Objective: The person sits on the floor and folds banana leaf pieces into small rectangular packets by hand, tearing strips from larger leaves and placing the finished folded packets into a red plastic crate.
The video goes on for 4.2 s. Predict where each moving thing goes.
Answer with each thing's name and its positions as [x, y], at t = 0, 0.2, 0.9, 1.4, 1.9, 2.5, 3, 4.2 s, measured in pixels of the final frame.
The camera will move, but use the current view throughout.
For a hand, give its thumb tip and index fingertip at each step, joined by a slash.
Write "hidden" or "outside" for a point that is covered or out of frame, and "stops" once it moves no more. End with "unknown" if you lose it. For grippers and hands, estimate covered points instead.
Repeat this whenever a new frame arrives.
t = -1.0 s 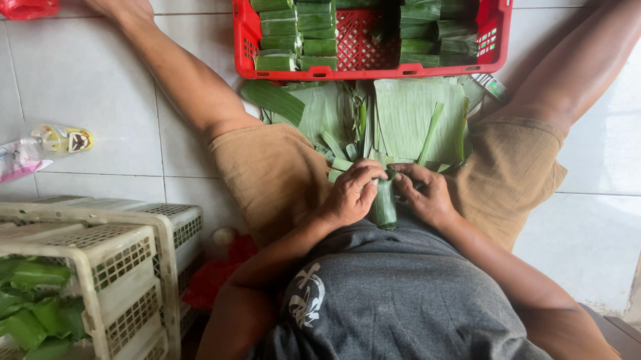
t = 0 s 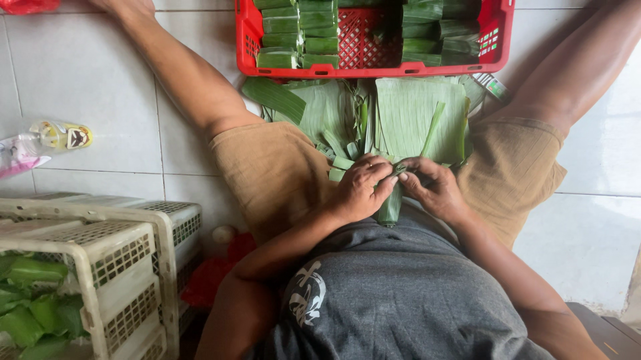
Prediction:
folded banana leaf packet: [389, 200] [390, 195] [364, 193] [359, 200] [360, 203] [358, 203] [361, 157] [303, 95]
small teal stapler: hidden hidden [395, 187] [391, 194] [386, 193] [381, 186] [429, 162] hidden
left hand: [393, 179]/[388, 176] [390, 163]/[397, 170] [371, 165]/[369, 170] [370, 176]/[370, 175] [371, 179]/[370, 176] [369, 179]/[370, 180] [343, 136]/[360, 122] [325, 110]/[316, 101]
right hand: [402, 177]/[402, 169] [405, 167]/[409, 164] [383, 197]/[393, 156] [378, 211]/[389, 178] [373, 205]/[385, 176] [375, 197]/[385, 181] [432, 147]/[420, 149] [402, 148]/[402, 151]

